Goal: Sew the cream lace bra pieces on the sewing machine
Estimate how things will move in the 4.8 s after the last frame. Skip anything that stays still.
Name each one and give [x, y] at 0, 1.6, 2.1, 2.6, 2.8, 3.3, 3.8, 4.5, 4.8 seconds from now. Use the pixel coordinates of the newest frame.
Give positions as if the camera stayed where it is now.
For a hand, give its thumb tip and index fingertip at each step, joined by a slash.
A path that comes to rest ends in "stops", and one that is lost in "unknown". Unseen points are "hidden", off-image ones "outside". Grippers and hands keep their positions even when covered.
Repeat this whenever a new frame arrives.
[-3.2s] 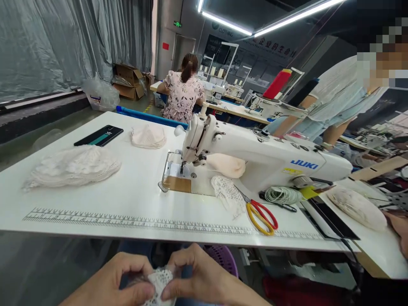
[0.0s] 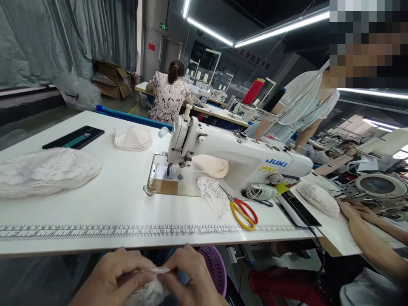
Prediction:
cream lace bra piece: [148, 289] [164, 171] [160, 166] [160, 166] [160, 163] [156, 164] [159, 166] [154, 166] [152, 166]
cream lace bra piece: [214, 195] [214, 195] [214, 195] [214, 195] [214, 195] [214, 195] [198, 193] [204, 181] [204, 180]
right hand: [164, 275]/[165, 276] [167, 184]/[171, 179] [171, 184]/[171, 183] [168, 185]/[171, 182] [173, 180]/[172, 181] [168, 186]/[174, 188] [191, 187]/[195, 191] [182, 178]/[178, 178] [179, 176]/[178, 176]

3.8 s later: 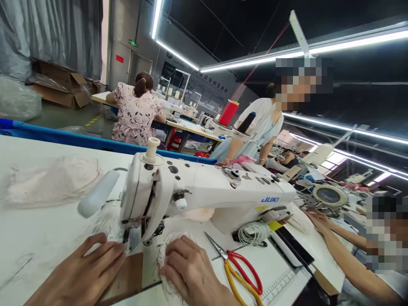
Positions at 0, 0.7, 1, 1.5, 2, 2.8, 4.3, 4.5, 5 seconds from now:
cream lace bra piece: [103, 231] [89, 239] [85, 238] [82, 242] stops
cream lace bra piece: [173, 262] [183, 238] [182, 237] [182, 240] [182, 242] [182, 243] [186, 240] stops
left hand: [110, 265]/[127, 262] [113, 258]/[127, 260] [116, 257]/[128, 257] [118, 263]/[130, 254] [116, 261]/[130, 256] [122, 256]/[132, 255] [117, 260]/[129, 256] [117, 257]/[130, 257] [114, 262]/[130, 262]
right hand: [161, 269]/[168, 275] [145, 253]/[138, 251] [138, 251]/[137, 249] [136, 259]/[132, 250] [137, 259]/[133, 257] [136, 262]/[130, 256] [134, 258]/[129, 250] [130, 264]/[128, 253] [128, 267]/[128, 256]

